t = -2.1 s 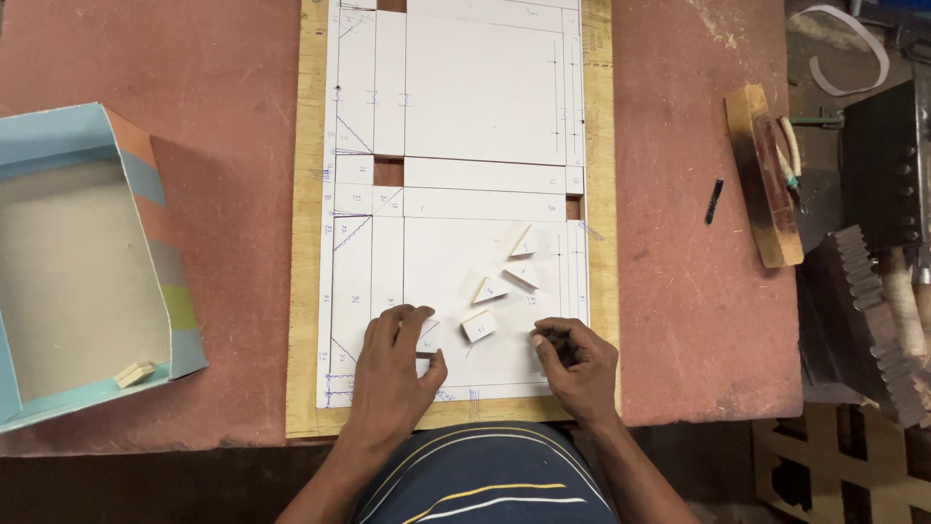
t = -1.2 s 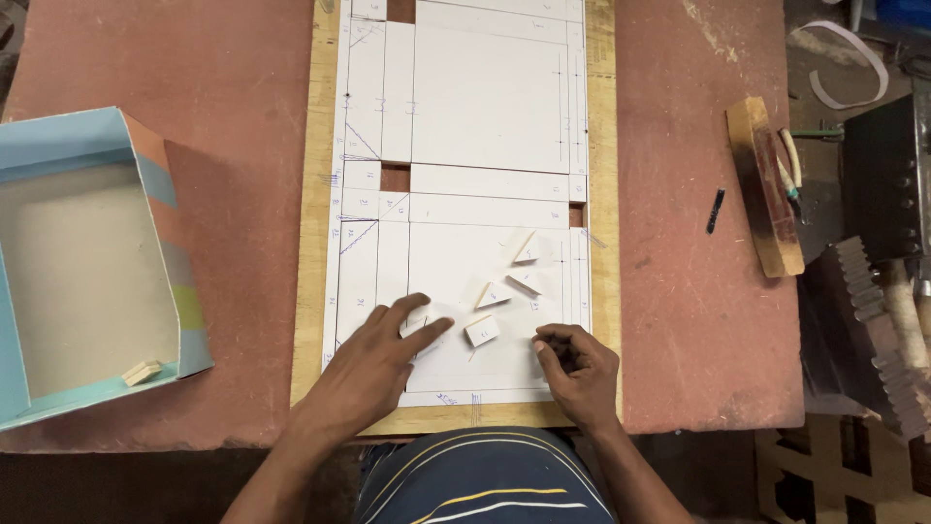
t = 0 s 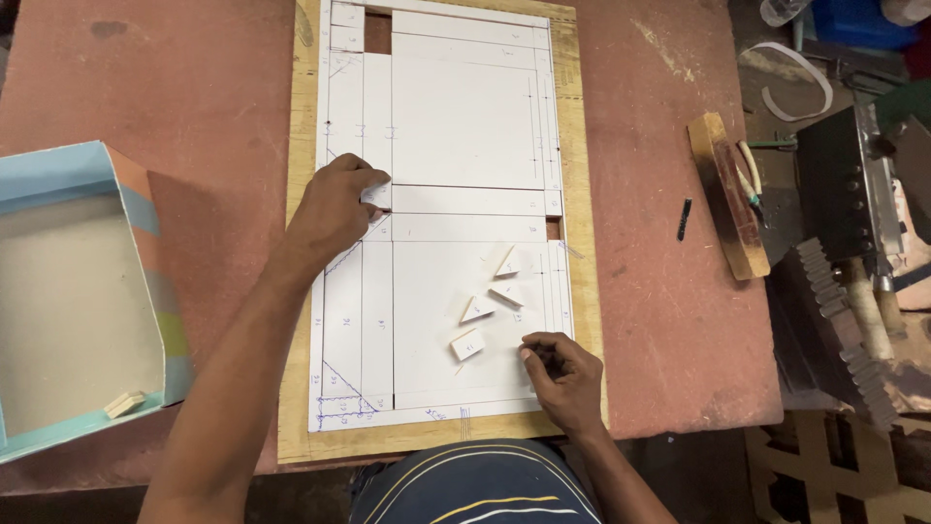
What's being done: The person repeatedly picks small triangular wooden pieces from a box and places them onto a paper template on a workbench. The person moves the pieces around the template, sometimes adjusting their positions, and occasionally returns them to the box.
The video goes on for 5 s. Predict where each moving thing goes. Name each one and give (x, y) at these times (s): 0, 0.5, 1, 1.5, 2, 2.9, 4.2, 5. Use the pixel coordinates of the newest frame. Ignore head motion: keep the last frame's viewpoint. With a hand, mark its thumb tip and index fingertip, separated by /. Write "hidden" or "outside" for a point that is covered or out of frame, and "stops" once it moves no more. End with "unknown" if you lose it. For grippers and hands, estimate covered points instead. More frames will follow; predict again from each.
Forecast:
white-faced rectangular wooden block: (467, 345) (467, 345) (467, 345) (467, 345) (467, 345) (467, 345) (551, 224) (548, 229)
left hand: (380, 216)/(384, 177) (379, 212)/(387, 181) (379, 213)/(384, 180) (415, 256)/(383, 185) (419, 252)/(382, 186) (474, 366)/(452, 313) (445, 376)/(441, 343) (444, 379)/(441, 345)
right hand: (525, 350)/(525, 339) (525, 350)/(524, 340) (524, 350)/(523, 341) (524, 352)/(524, 343) (522, 353)/(522, 344) (506, 339)/(508, 322) (544, 246)/(548, 219) (559, 241)/(549, 213)

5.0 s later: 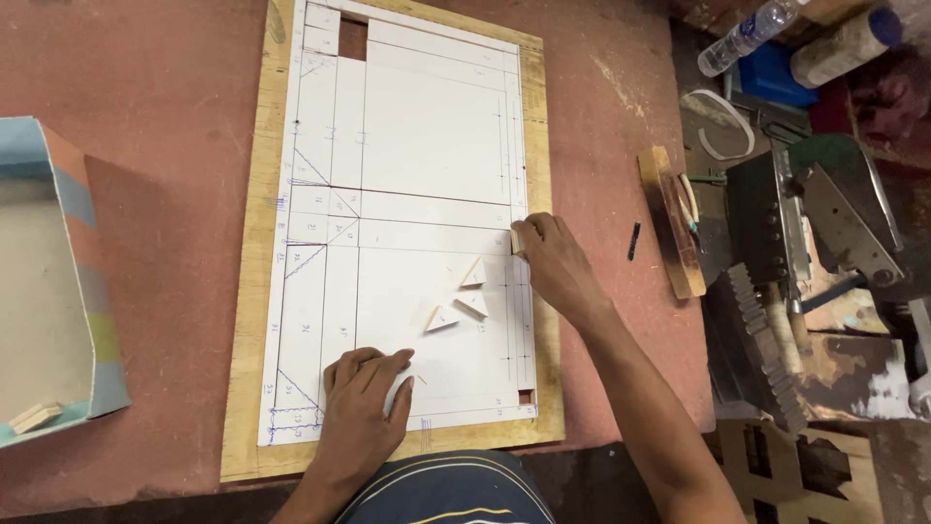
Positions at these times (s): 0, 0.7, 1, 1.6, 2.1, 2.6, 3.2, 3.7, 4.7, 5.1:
white-faced wooden triangle: (438, 320) (438, 320) (438, 320) (438, 320) (438, 320) (443, 321) (402, 323) stops
white-faced wooden triangle: (471, 304) (471, 304) (471, 304) (471, 304) (471, 304) (471, 304) (469, 309) (477, 333) (459, 354) (457, 357)
white-faced wooden triangle: (471, 275) (471, 275) (471, 275) (471, 275) (471, 275) (471, 275) (491, 304) (463, 315) (450, 360) (452, 363)
left hand: (409, 386)/(408, 352) (422, 366)/(418, 328) (418, 373)/(414, 334) (419, 378)/(415, 339) (420, 378)/(417, 340) (449, 351)/(438, 302) (415, 345)/(395, 309) (457, 347)/(479, 317) (460, 376)/(464, 327) (460, 383)/(458, 328)
right hand: (525, 253)/(516, 226) (514, 247)/(523, 241) (512, 242)/(523, 223) (504, 261)/(527, 233) (497, 305)/(497, 285) (507, 304)/(499, 272) (489, 321)/(481, 292) (482, 348)/(495, 313) (474, 362)/(479, 325) (486, 354)/(485, 320)

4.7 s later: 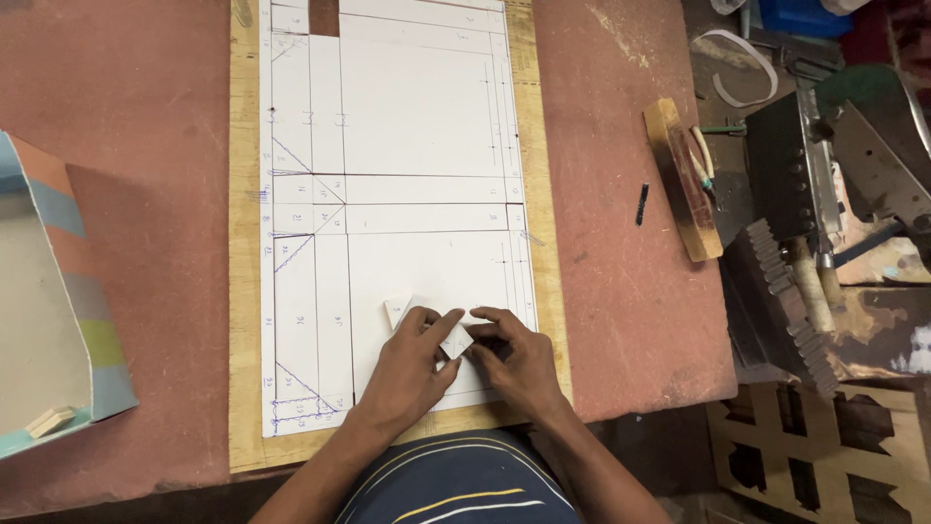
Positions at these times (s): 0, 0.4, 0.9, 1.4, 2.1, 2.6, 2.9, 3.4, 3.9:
white-faced wooden triangle: (458, 339) (458, 341) (460, 337) (409, 212) outside outside outside hidden hidden
white-faced wooden triangle: (449, 346) (452, 348) (453, 344) (402, 220) (320, 6) outside outside hidden hidden
left hand: (457, 363)/(459, 313) (458, 370)/(453, 314) (454, 360)/(455, 319) (402, 235)/(401, 193) (307, 4)/outside outside outside (338, 3)/outside (404, 36)/outside
right hand: (472, 348)/(475, 310) (483, 339)/(480, 305) (473, 352)/(469, 325) (479, 340)/(483, 326) (477, 350)/(483, 336) (478, 351)/(485, 334) (479, 350)/(485, 334) (499, 330)/(511, 313) (504, 316)/(513, 304)

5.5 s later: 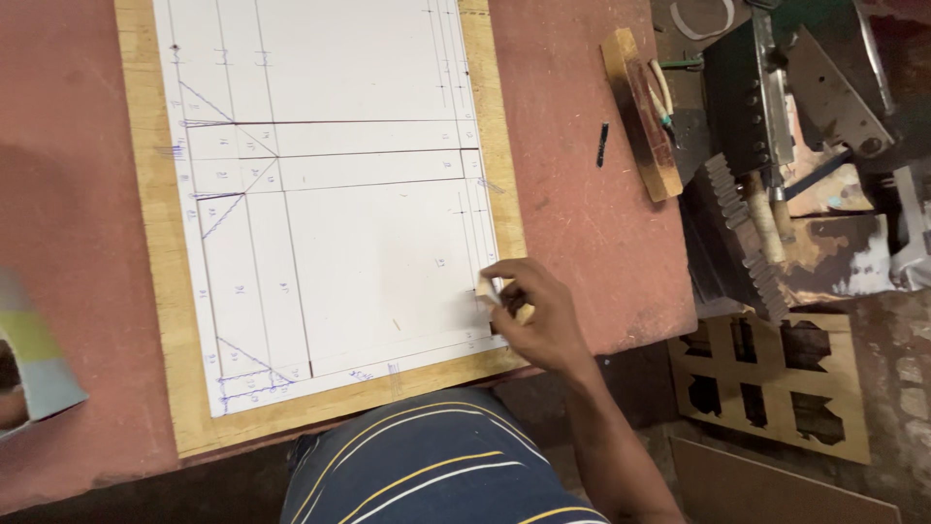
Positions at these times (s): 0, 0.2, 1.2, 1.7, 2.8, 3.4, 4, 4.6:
white-faced wooden triangle: (487, 290) (450, 303) (401, 285) (393, 283) (406, 310) (400, 315) (389, 326) (381, 327)
small white-faced wooden cube: hidden hidden (22, 393) outside (367, 277) stops
right hand: (494, 306)/(488, 275) (461, 316)/(447, 286) (418, 298)/(404, 264) (411, 298)/(394, 264) (412, 330)/(407, 276) (400, 337)/(401, 289) (397, 344)/(396, 300) (393, 348)/(403, 312)

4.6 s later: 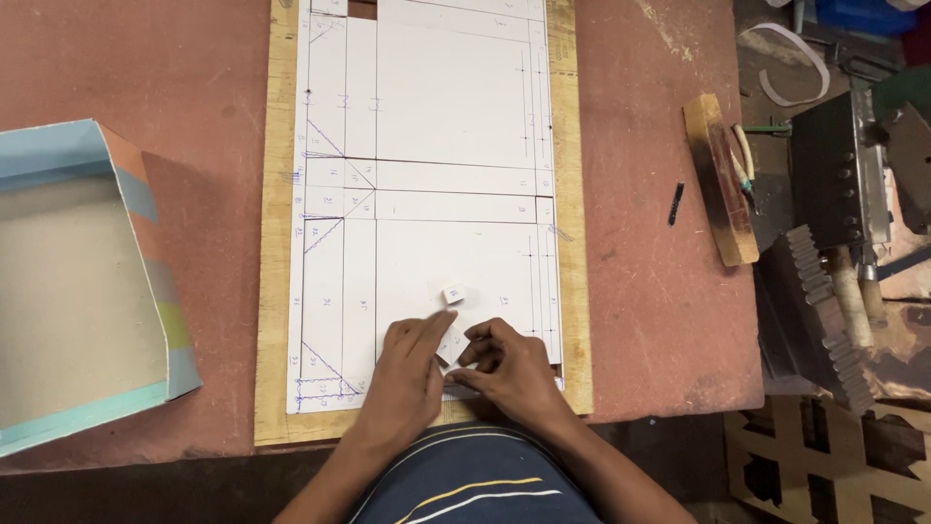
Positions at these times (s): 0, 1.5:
white-faced wooden triangle: (452, 348) (351, 14)
white-faced wooden triangle: (445, 344) (347, 7)
left hand: (433, 366)/(449, 315) (351, 29)/outside
right hand: (459, 370)/(470, 337) (458, 377)/(465, 372)

